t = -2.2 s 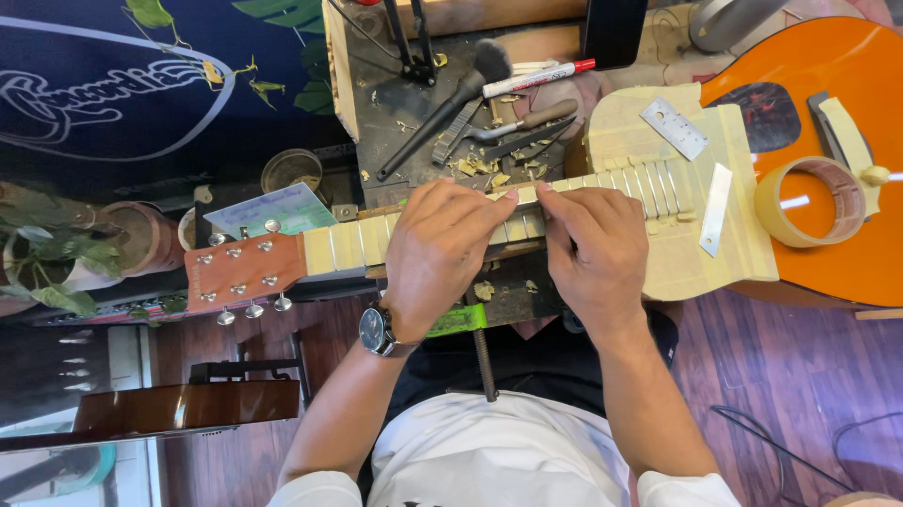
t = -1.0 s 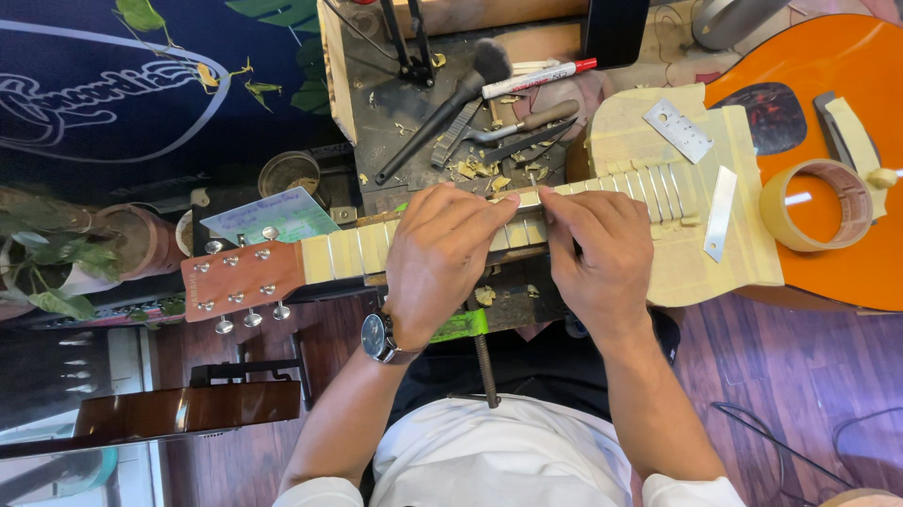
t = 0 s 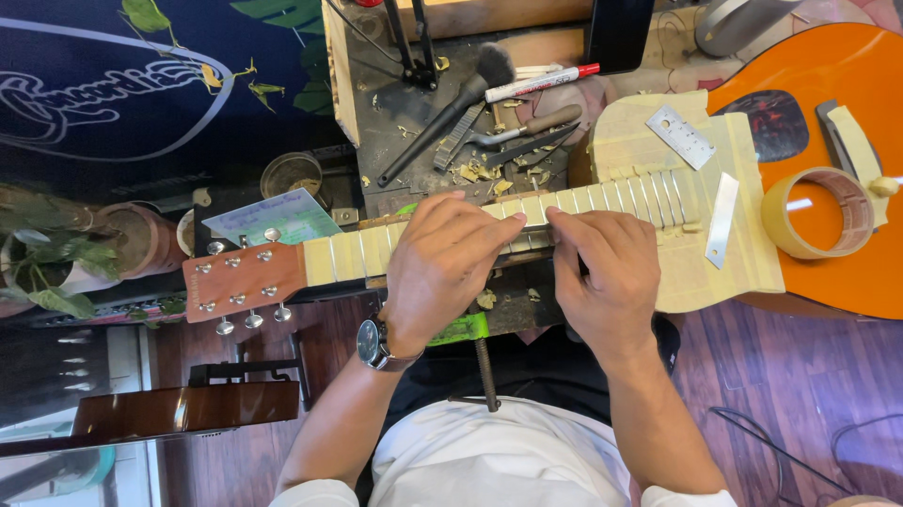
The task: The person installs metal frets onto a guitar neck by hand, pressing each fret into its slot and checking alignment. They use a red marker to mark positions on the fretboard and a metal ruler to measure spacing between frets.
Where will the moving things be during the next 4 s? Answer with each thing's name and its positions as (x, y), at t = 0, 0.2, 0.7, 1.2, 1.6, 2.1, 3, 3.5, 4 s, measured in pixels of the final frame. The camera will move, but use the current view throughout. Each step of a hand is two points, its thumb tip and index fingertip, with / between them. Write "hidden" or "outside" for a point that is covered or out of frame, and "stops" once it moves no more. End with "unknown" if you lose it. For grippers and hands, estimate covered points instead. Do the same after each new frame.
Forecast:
small metal fret-checking straightedge: (536, 225) (537, 230) (537, 234) (538, 236) (538, 239) (538, 240) stops
left hand: (504, 234)/(523, 223) (503, 239)/(525, 226) (507, 240)/(524, 229) (511, 242)/(524, 238) (509, 244)/(523, 239) (508, 244)/(523, 239) (509, 251)/(525, 244) stops
right hand: (567, 225)/(551, 216) (567, 229)/(552, 220) (569, 232)/(553, 221) (570, 233)/(551, 222) (570, 234)/(550, 223) (568, 237)/(549, 229) stops

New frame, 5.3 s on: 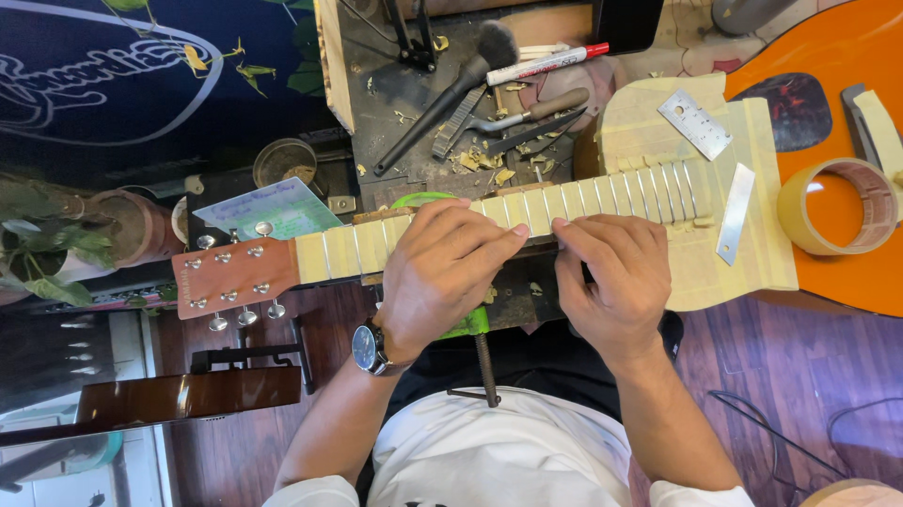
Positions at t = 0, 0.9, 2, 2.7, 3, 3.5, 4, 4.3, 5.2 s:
small metal fret-checking straightedge: (540, 237) (541, 228) (541, 212) (540, 213) (540, 205) (540, 205) (537, 200) stops
left hand: (512, 242)/(526, 238) (508, 237)/(524, 231) (508, 225)/(523, 219) (510, 223)/(520, 221) (508, 219)/(521, 215) (511, 216)/(523, 210) (504, 215)/(524, 200) stops
right hand: (576, 230)/(555, 225) (574, 225)/(556, 217) (572, 216)/(557, 202) (570, 216)/(556, 201) (569, 210)/(557, 194) (568, 211)/(553, 197) (569, 204)/(552, 189) stops

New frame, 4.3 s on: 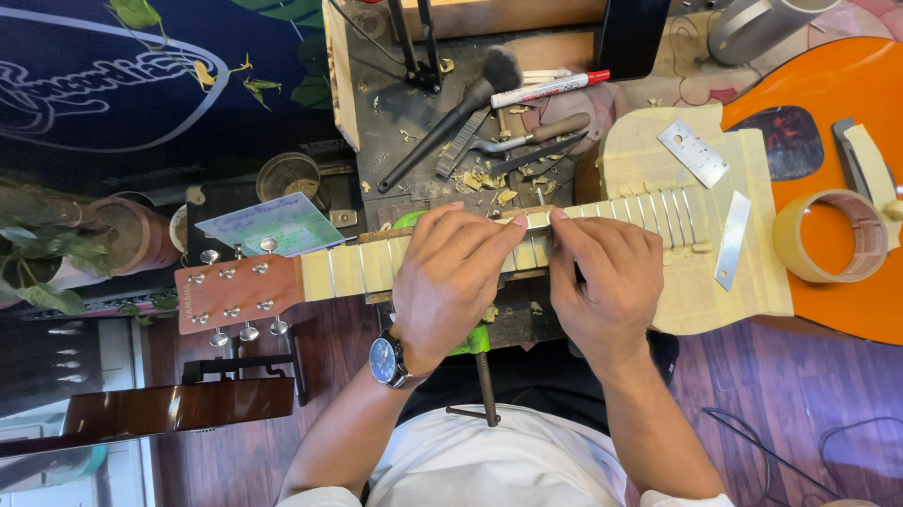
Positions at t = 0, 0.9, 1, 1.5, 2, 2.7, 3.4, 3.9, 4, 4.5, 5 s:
white marker with red lettering: (547, 89) (547, 89) (547, 89) (547, 89) (547, 89) (547, 89) (539, 94) (690, 221) (668, 297) (632, 334) (723, 256)
red marker cap: (598, 76) (598, 76) (598, 76) (598, 76) (598, 76) (598, 76) (583, 168) (568, 262) (552, 324) (552, 386) (509, 411)
small metal fret-checking straightedge: (539, 223) (539, 221) (540, 222) (540, 218) (542, 224) (528, 282) (492, 302) (467, 347) (467, 355) (470, 398) (474, 445)
left hand: (506, 239)/(526, 224) (503, 237)/(525, 219) (503, 238)/(524, 220) (505, 236)/(524, 218) (511, 238)/(527, 220) (516, 278)/(505, 276) (474, 290)/(470, 300) (520, 345)/(499, 303) (559, 358)/(544, 303) (546, 384)/(527, 418) (505, 398)/(486, 435)
right hand: (565, 229)/(554, 214) (567, 227)/(554, 208) (568, 227)/(554, 208) (568, 228)/(555, 202) (571, 232)/(559, 211) (669, 262)/(654, 252) (575, 75)/(567, 80) (599, 247)/(607, 236) (590, 318)/(595, 299) (587, 367)/(574, 356) (668, 267)/(655, 258)

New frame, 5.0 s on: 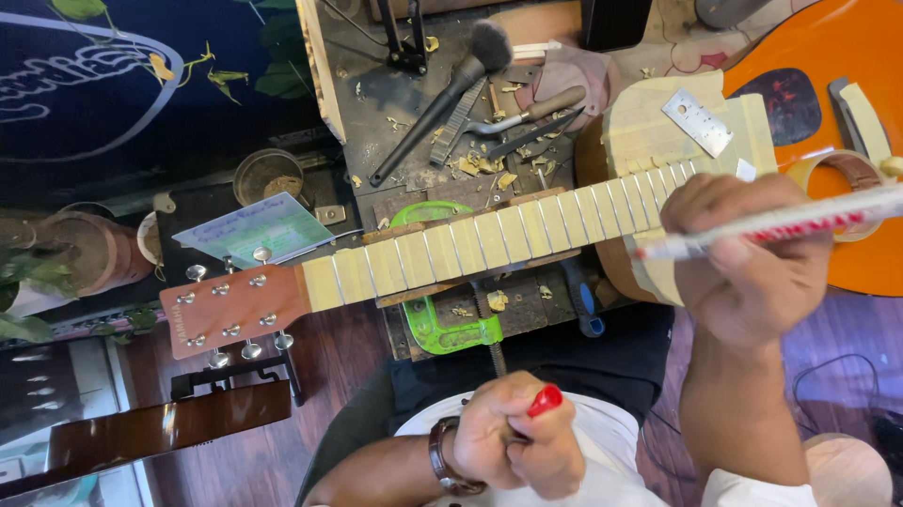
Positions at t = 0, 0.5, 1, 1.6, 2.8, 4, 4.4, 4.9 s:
white marker with red lettering: (773, 225) (651, 193) (662, 204) (653, 206) (666, 229) (659, 81) (533, 82) (545, 92)
red marker cap: (546, 400) (546, 357) (546, 355) (556, 352) (554, 358) hidden hidden (602, 80)
small metal fret-checking straightedge: (511, 437) (518, 400) (517, 398) (527, 395) (527, 402) hidden (490, 390) (478, 362)
left hand: (538, 386)/(521, 425) (538, 351)/(522, 386) (539, 349)/(522, 385) (550, 347)/(531, 381) (550, 354)/(529, 389) (514, 339)/(531, 368) (494, 334)/(505, 368) (478, 300)/(477, 333)
right hand: (704, 240)/(689, 232) (586, 197)/(587, 193) (594, 208)/(593, 208) (589, 209)/(589, 208) (602, 233)/(600, 232) (594, 103)/(601, 100) (581, 69)/(563, 68) (622, 243)/(623, 235)

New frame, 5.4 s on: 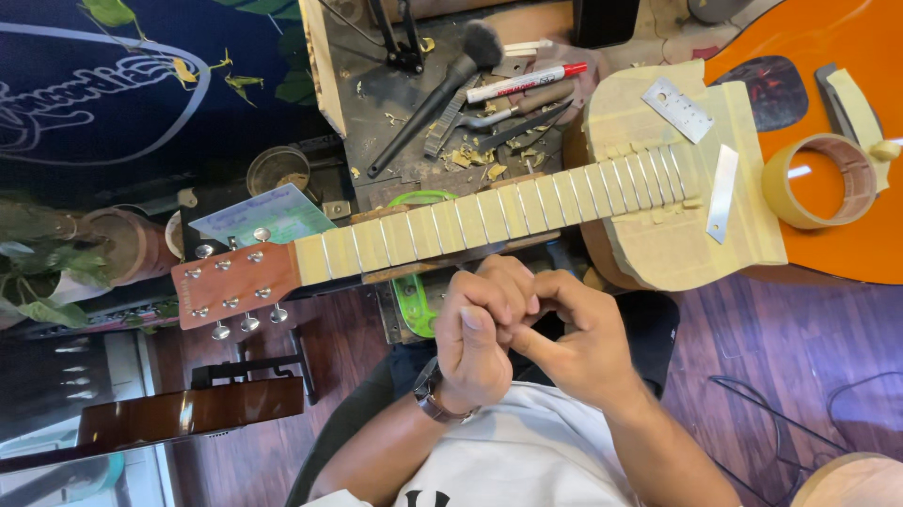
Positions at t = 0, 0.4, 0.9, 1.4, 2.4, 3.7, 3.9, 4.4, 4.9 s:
small metal fret-checking straightedge: (501, 271) (537, 219) (529, 185) (524, 181) (528, 190) (534, 214) (535, 214) (536, 221) (536, 223)
left hand: (465, 308)/(510, 322) (521, 224)/(524, 217) (500, 197)/(515, 181) (498, 198)/(513, 186) (502, 206)/(516, 192) (504, 225)/(517, 213) (503, 226)/(517, 214) (510, 232)/(523, 223) (507, 235)/(523, 223)
right hand: (503, 326)/(525, 310) (557, 212)/(552, 200) (549, 183)/(545, 176) (546, 184)/(541, 176) (553, 191)/(544, 181) (560, 209)/(550, 203) (561, 208)/(550, 201) (563, 215)/(551, 211) (562, 218)/(552, 213)

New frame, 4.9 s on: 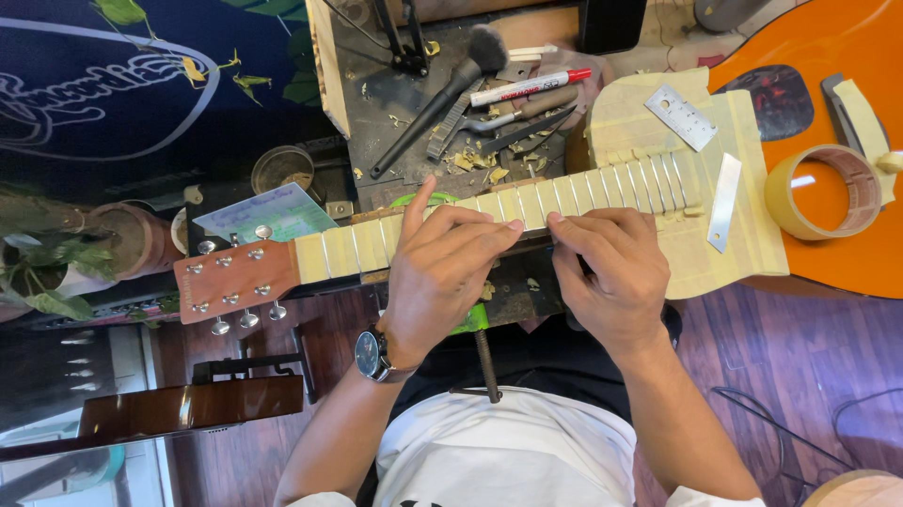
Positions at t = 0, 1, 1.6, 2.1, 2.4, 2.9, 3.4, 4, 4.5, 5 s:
small metal fret-checking straightedge: (535, 231) (546, 219) (546, 174) (546, 177) (545, 178) (546, 176) (545, 173) (545, 178) (547, 190) (547, 190)
left hand: (506, 241)/(521, 231) (521, 223)/(531, 212) (522, 186)/(529, 176) (522, 189)/(529, 184) (520, 190)/(529, 184) (519, 187)/(528, 184) (518, 187)/(527, 182) (518, 189)/(528, 186) (524, 202)/(534, 191) (522, 205)/(534, 195)
right hand: (561, 226)/(551, 221) (575, 210)/(563, 203) (575, 177)/(565, 168) (573, 178)/(563, 169) (573, 180)/(562, 173) (573, 177)/(562, 169) (572, 178)/(563, 164) (569, 181)/(562, 172) (576, 194)/(565, 184) (574, 194)/(565, 188)

